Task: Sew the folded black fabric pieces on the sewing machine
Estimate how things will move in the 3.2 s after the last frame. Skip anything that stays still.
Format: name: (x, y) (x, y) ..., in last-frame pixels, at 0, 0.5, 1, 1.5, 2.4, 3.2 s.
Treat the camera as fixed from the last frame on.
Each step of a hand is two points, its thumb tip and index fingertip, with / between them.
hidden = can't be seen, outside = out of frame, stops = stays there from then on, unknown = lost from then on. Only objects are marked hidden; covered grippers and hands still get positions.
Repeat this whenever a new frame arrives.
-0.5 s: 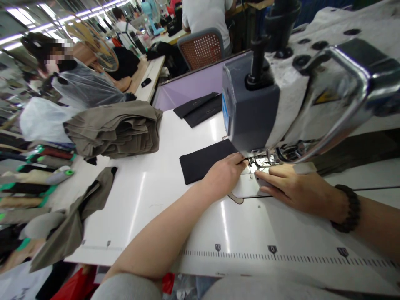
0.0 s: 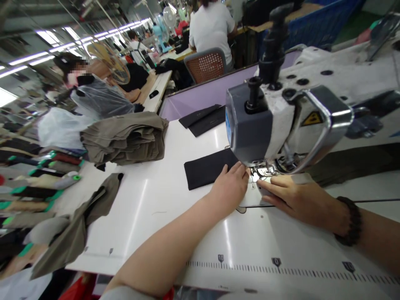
folded black fabric piece: (216, 168) (205, 173) (234, 199) (239, 173) (239, 168) (236, 163)
left hand: (247, 181)/(249, 175) (193, 175)/(198, 159) (254, 231)/(246, 202) (254, 191)/(249, 172) (251, 187)/(250, 170) (253, 191)/(254, 188)
right hand: (265, 194)/(259, 185) (267, 195)/(260, 185) (271, 214)/(257, 204) (265, 194)/(258, 185) (262, 191)/(256, 182) (266, 200)/(260, 189)

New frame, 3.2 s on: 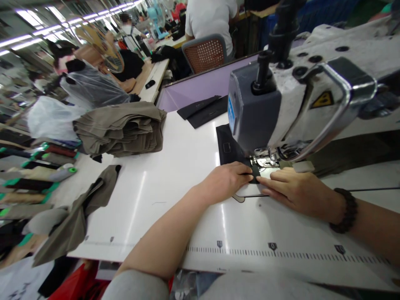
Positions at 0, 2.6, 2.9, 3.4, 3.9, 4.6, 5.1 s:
folded black fabric piece: (235, 155) (220, 184) (221, 185) (220, 172) (216, 156) (211, 142) (206, 127)
left hand: (252, 181)/(252, 179) (258, 202)/(252, 191) (258, 205)/(257, 199) (251, 189)/(253, 182) (246, 169)/(248, 166) (229, 156)/(231, 153) (238, 204)/(242, 196)

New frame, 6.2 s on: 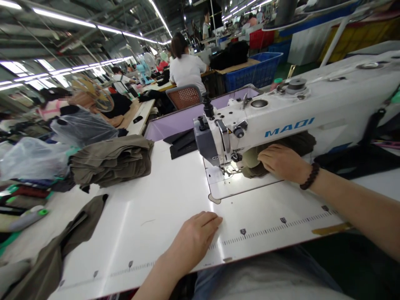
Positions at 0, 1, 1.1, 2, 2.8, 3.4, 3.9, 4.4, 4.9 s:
black and olive fabric piece: (255, 157) (231, 216) (222, 210) (221, 204) stops
left hand: (215, 227)/(223, 221) (197, 242)/(209, 239) (197, 233)/(204, 229) (195, 219)/(200, 211) (196, 217)/(199, 210) (196, 216)/(201, 209) (196, 215)/(200, 208) (194, 214)/(199, 207) (195, 212)/(200, 208)
right hand: (263, 160)/(260, 163) (280, 233)/(261, 227) (262, 219)/(254, 219) (249, 202)/(246, 199) (248, 198)/(243, 196) (249, 196)/(243, 193) stops

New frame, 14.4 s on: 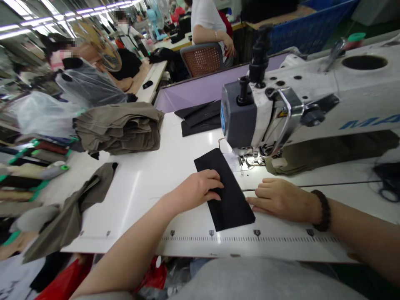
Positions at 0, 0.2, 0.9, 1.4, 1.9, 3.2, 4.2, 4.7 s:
left hand: (223, 195)/(225, 189) (230, 187)/(234, 188) (238, 189)/(242, 190) (238, 189)/(242, 190) (237, 189)/(241, 189) (240, 187)/(239, 189) (240, 188)/(236, 186) (250, 214)/(241, 186)
right hand: (253, 206)/(247, 201) (254, 206)/(250, 202) (255, 203)/(251, 199) (254, 203)/(252, 199) (253, 203)/(249, 197) (251, 202)/(247, 195) (255, 209)/(254, 211) (263, 223)/(258, 217)

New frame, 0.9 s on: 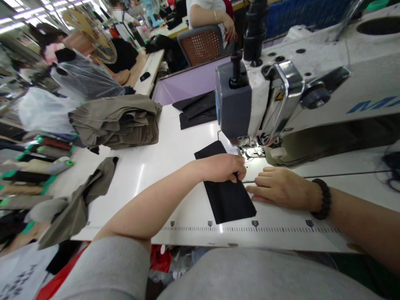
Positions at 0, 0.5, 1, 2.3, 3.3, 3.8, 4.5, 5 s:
black and olive fabric piece: (224, 182) (224, 182) (224, 183) (225, 183) (225, 182) (224, 181) (228, 162) (229, 156)
left hand: (236, 181)/(240, 183) (236, 182)/(240, 182) (236, 182)/(239, 182) (238, 180)/(237, 181) (239, 180)/(235, 179) (248, 206)/(239, 179) (246, 181)/(240, 158) (245, 173)/(240, 152)
right hand: (253, 195)/(249, 191) (252, 195)/(250, 191) (251, 195)/(247, 190) (249, 195)/(245, 188) (253, 201)/(252, 203) (260, 215)/(256, 209) (254, 191)/(249, 185) (254, 179)/(248, 176)

